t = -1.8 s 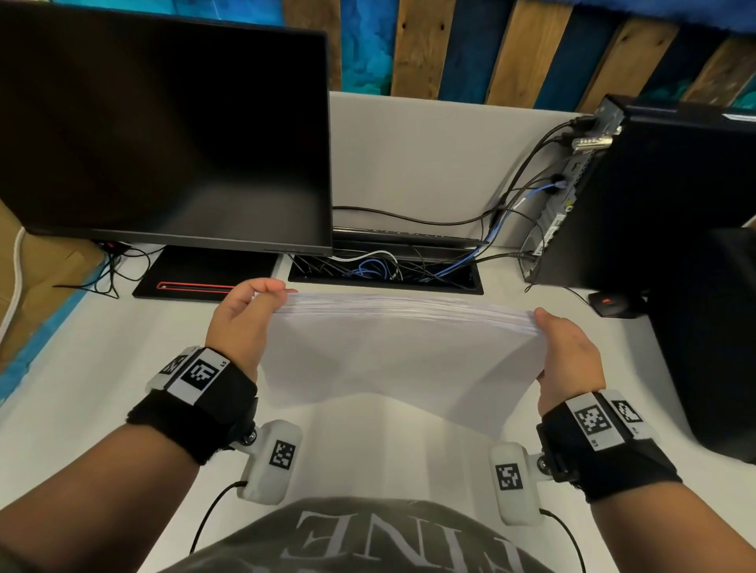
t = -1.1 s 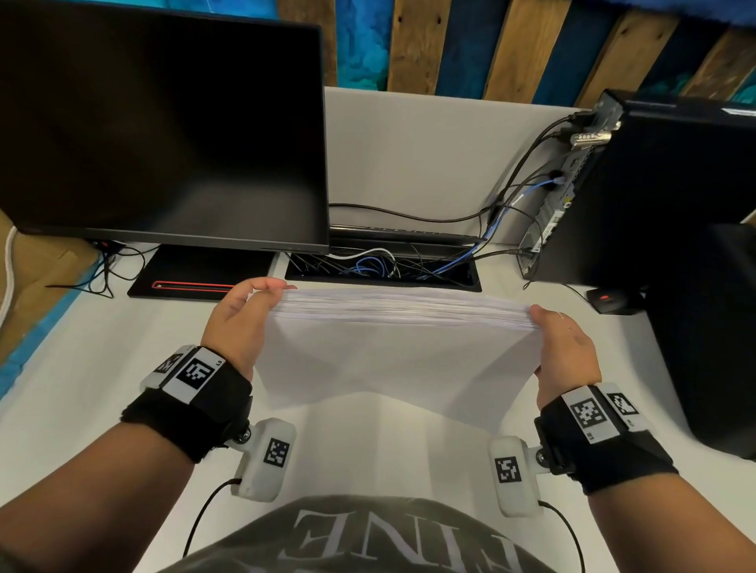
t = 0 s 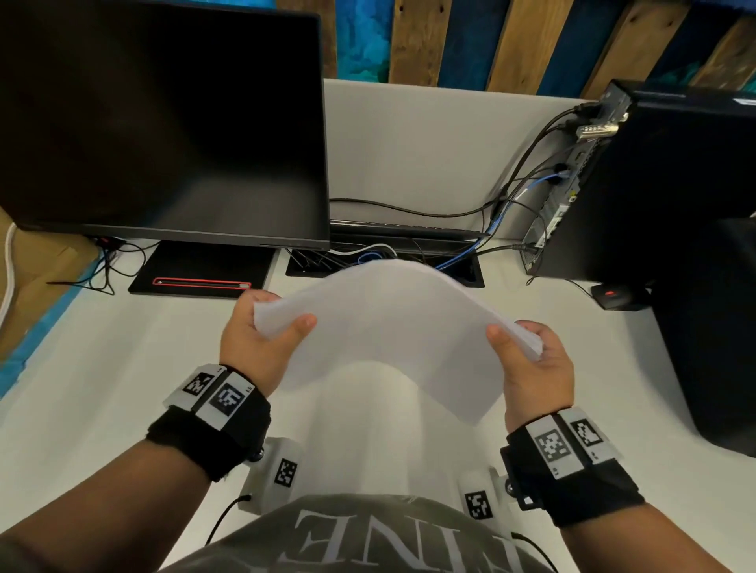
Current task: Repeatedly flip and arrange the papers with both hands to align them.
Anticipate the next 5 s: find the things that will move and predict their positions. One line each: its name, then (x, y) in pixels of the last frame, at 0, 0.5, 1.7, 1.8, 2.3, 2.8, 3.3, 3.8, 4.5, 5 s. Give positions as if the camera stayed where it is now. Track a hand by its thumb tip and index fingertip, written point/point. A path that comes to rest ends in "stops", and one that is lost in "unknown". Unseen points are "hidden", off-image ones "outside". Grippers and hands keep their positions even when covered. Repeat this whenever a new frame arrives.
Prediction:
stack of white paper: (392, 324) (391, 326) (393, 323) (392, 323) (393, 347) (402, 326) (426, 289) (417, 295) (414, 295) (420, 285)
left hand: (311, 311)/(284, 304) (257, 269)/(274, 269) (275, 259)/(276, 257) (299, 289)/(278, 261) (309, 326)/(284, 301) (427, 298)/(424, 198) (365, 239)/(363, 223) (343, 278)/(305, 199) (317, 251)/(346, 242) (360, 248)/(345, 227)
right hand: (490, 324)/(507, 328) (534, 303)/(518, 308) (481, 314)/(506, 298) (482, 318)/(502, 303) (479, 343)/(485, 315) (448, 290)/(464, 270) (523, 281)/(543, 278) (517, 239)/(569, 191) (533, 230)/(521, 183) (495, 260)/(514, 222)

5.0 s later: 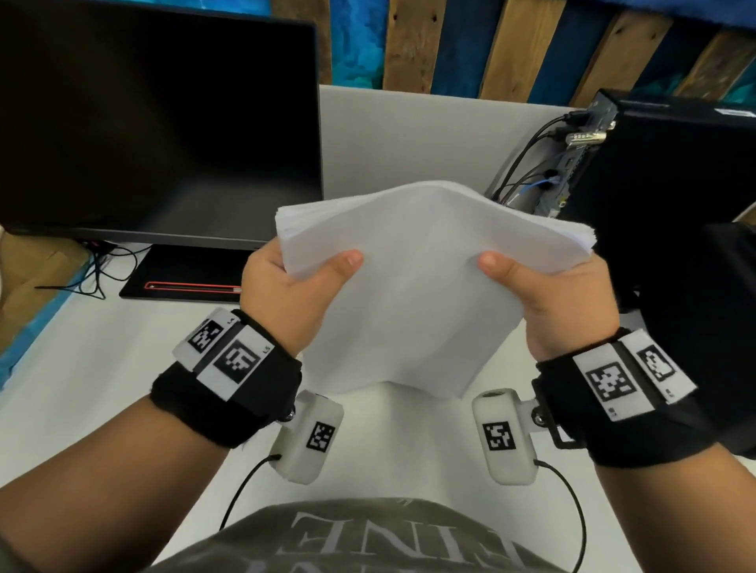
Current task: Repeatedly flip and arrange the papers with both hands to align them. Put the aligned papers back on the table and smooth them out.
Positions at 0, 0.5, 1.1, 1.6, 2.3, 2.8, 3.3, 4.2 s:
stack of white paper: (416, 289) (416, 307) (418, 305) (399, 335) (380, 377) (377, 372) (380, 366) (375, 370)
left hand: (356, 253)/(341, 232) (359, 284)/(351, 267) (367, 329)/(352, 316) (364, 338)/(352, 328) (352, 384)/(334, 377) (321, 362)/(311, 352) (322, 354)/(310, 345) (297, 383)/(287, 387)
right hand: (489, 265)/(507, 228) (473, 288)/(493, 245) (445, 332)/(461, 304) (429, 328)/(440, 313) (431, 362)/(447, 365) (426, 351)/(440, 354) (422, 345)/(435, 352) (440, 434)/(434, 440)

